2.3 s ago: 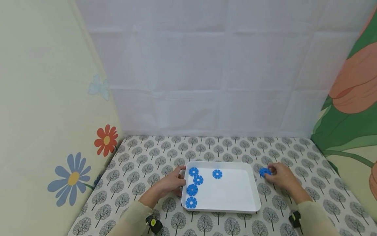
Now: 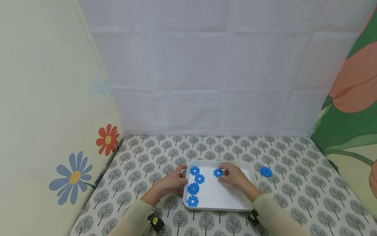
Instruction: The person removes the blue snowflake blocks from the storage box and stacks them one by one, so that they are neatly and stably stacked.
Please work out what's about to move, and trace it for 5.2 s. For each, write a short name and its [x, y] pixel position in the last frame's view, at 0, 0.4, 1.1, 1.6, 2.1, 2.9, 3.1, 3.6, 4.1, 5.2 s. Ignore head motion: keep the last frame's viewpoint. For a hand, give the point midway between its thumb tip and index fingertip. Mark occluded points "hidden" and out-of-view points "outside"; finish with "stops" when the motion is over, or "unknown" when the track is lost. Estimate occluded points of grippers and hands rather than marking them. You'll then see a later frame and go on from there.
blue snowflake block: [219, 173] [219, 173] [219, 173] [218, 174] [218, 174] [226, 168] [236, 165] [261, 162] [267, 168] [266, 171]
right hand: [206, 173] [205, 172] [205, 173] [205, 174] [205, 175] [213, 167] [222, 164] [247, 162] [255, 167] [255, 170]

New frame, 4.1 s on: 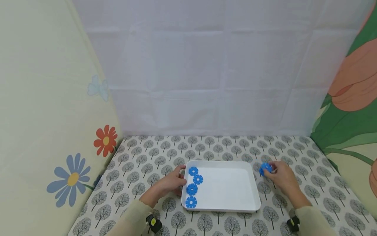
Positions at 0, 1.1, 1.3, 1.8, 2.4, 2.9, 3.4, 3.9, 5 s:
right hand: [254, 167] [254, 170] [253, 168] [234, 163] [207, 166] [192, 173] [184, 181] [180, 187] [178, 189]

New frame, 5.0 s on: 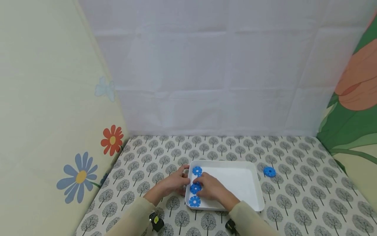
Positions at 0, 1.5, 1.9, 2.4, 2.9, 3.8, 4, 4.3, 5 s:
blue snowflake block: [196, 188] [232, 170] [249, 169] [264, 167] [270, 169] stops
right hand: [182, 188] [219, 170] [236, 168] [251, 167] [257, 167] [258, 169] [258, 169] [258, 169] [248, 164]

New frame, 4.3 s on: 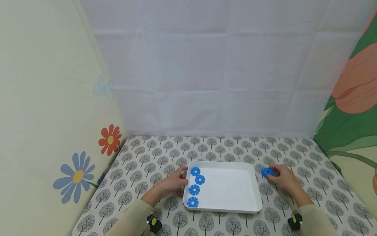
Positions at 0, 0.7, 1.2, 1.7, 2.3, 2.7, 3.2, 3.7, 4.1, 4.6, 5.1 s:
right hand: [255, 170] [246, 165] [227, 163] [207, 167] [195, 171] [191, 171] [186, 180] [182, 187] stops

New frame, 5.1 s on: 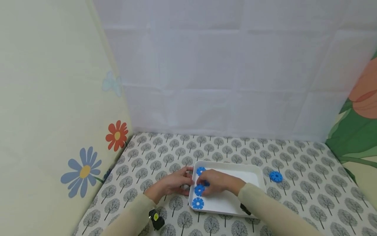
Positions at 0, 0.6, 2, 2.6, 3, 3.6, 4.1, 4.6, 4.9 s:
blue snowflake block: [200, 190] [218, 174] [274, 170] [277, 174] stops
right hand: [187, 188] [206, 173] [259, 168] [264, 172] [264, 174] [264, 171] [245, 163] [223, 166] [212, 171]

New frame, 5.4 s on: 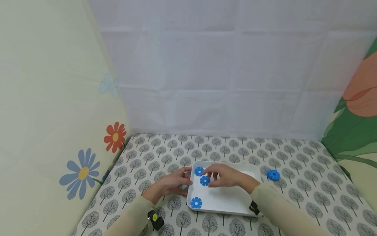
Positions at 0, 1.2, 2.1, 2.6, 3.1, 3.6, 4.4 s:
right hand: [193, 179] [184, 198] stops

